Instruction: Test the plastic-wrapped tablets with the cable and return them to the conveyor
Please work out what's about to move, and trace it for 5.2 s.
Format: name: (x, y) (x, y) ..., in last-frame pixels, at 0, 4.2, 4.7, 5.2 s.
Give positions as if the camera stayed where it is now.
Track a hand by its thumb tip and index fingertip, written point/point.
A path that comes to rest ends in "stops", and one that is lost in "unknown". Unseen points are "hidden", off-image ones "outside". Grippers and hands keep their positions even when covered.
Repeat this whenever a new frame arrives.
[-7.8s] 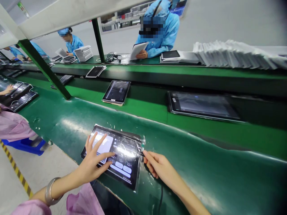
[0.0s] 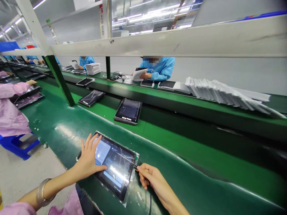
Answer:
black test cable: (140, 171) hidden hidden (167, 171)
plastic-wrapped black tablet: (109, 164) (161, 119) stops

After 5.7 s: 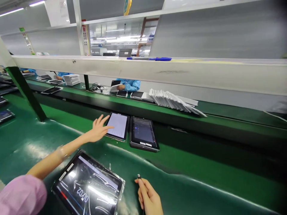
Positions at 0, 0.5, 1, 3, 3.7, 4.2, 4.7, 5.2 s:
black test cable: (139, 179) (139, 182) (127, 197) (130, 199) (125, 194) (127, 194) (124, 197) (125, 195)
plastic-wrapped black tablet: (89, 188) (89, 188) (91, 193) (93, 182) (93, 193) (91, 192) (90, 188) (91, 189)
left hand: (105, 129)/(111, 127) (122, 127)/(128, 124) (77, 150)/(81, 141) (72, 171)/(77, 153) (93, 175)/(100, 162) (84, 172)/(90, 155) (72, 185)/(71, 158) outside/(88, 197)
right hand: (140, 180)/(136, 185) (141, 181)/(135, 187) (126, 194)/(129, 207) (141, 145)/(141, 146) (122, 182)/(122, 202) (121, 182)/(122, 203) (119, 185)/(122, 206) (119, 187)/(122, 206)

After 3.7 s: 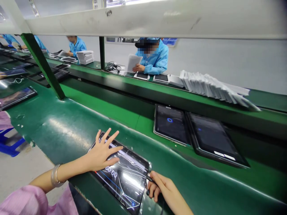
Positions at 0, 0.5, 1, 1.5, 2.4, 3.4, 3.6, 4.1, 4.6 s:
left hand: (117, 158)/(125, 147) (108, 154)/(113, 139) (99, 163)/(96, 140) (109, 190)/(116, 177) (121, 208)/(130, 193) (121, 179)/(126, 160) (117, 155)/(121, 145) (117, 157)/(124, 147) (101, 146)/(106, 135)
right hand: (150, 171)/(147, 186) (149, 170)/(147, 187) (148, 173)/(148, 190) (148, 174)/(148, 190) (149, 175)/(147, 190) (149, 176)/(148, 187) stops

